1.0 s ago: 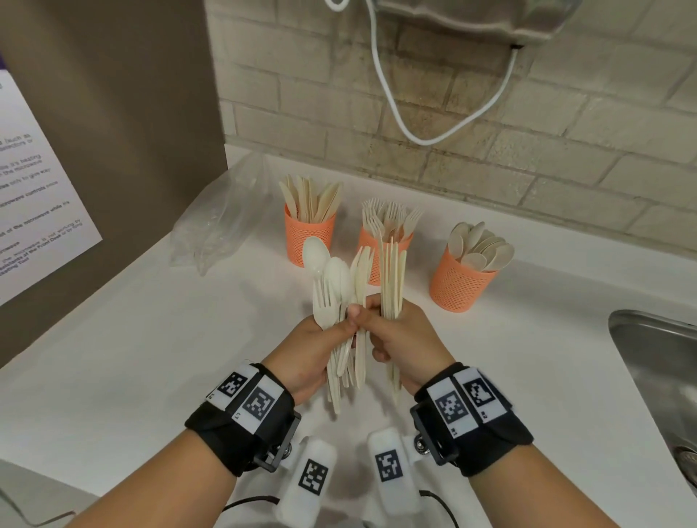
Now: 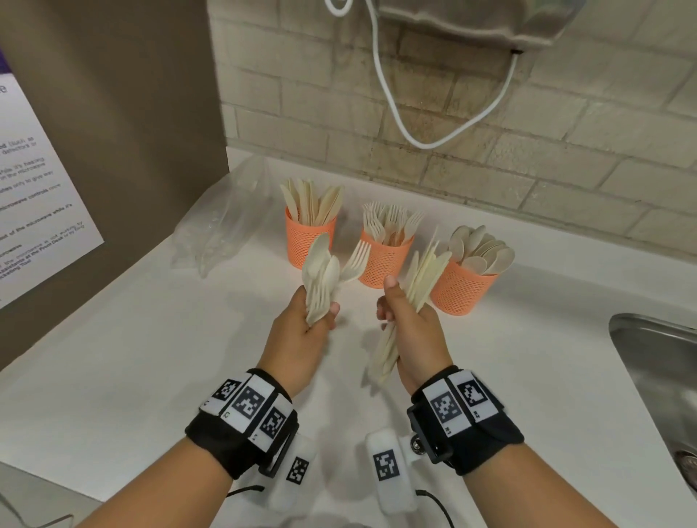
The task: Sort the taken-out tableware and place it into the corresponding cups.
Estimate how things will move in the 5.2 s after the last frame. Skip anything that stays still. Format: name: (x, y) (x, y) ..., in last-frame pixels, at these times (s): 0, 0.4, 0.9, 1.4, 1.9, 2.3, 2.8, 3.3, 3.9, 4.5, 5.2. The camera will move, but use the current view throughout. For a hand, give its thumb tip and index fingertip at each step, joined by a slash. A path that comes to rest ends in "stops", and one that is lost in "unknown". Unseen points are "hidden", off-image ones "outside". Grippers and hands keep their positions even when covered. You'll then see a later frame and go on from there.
bunch of cream plastic knives: (412, 305) (383, 235) (318, 180) hidden hidden hidden hidden hidden hidden hidden hidden
bunch of white plastic forks: (327, 296) (261, 282) (205, 264) (210, 260) (300, 257) (328, 285) (358, 300) (414, 310) (386, 303) (408, 302) (439, 194)
bunch of white plastic spoons: (320, 283) (250, 271) (197, 254) (204, 253) (242, 275) (283, 278) (321, 299) (328, 305) (331, 302) (327, 307) (316, 295)
left hand: (333, 301)/(333, 299) (277, 284)/(276, 301) (218, 261)/(220, 273) (223, 259)/(226, 273) (261, 279)/(272, 292) (302, 296)/(308, 300) (349, 340)/(348, 304) (344, 316)/(348, 309) (339, 312)/(352, 300) (333, 320)/(341, 310) (323, 307)/(330, 294)
right hand: (390, 277)/(391, 313) (351, 224)/(353, 240) (288, 183)/(306, 198) (277, 199)/(304, 178) (303, 243)/(292, 251) (275, 293)/(306, 307) (326, 307)/(324, 301) (390, 284)/(391, 294) (359, 294)/(355, 300) (390, 267)/(389, 290) (420, 178)/(424, 181)

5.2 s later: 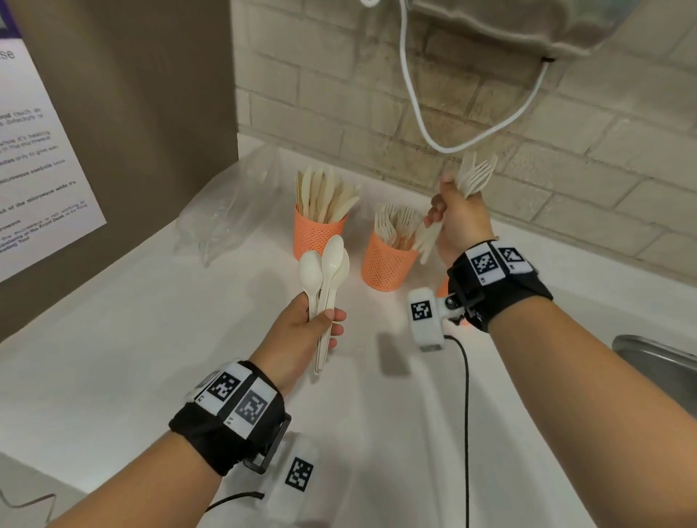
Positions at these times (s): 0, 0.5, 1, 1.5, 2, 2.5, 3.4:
bunch of white plastic forks: (457, 201) (428, 196) (431, 205) hidden hidden hidden hidden
bunch of white plastic spoons: (323, 296) (317, 291) (317, 295) (316, 296) (320, 297) (352, 311) (376, 318)
left hand: (330, 309)/(337, 296) (321, 303)/(329, 291) (324, 307)/(332, 293) (323, 307)/(330, 296) (325, 309)/(334, 298) (351, 318)/(367, 313) (366, 334)/(378, 326)
right hand: (438, 183)/(443, 186) (409, 198)/(414, 182) (421, 194)/(425, 189) (399, 205)/(436, 166) (389, 210)/(399, 197) (364, 283)/(355, 293) (384, 281)/(381, 291)

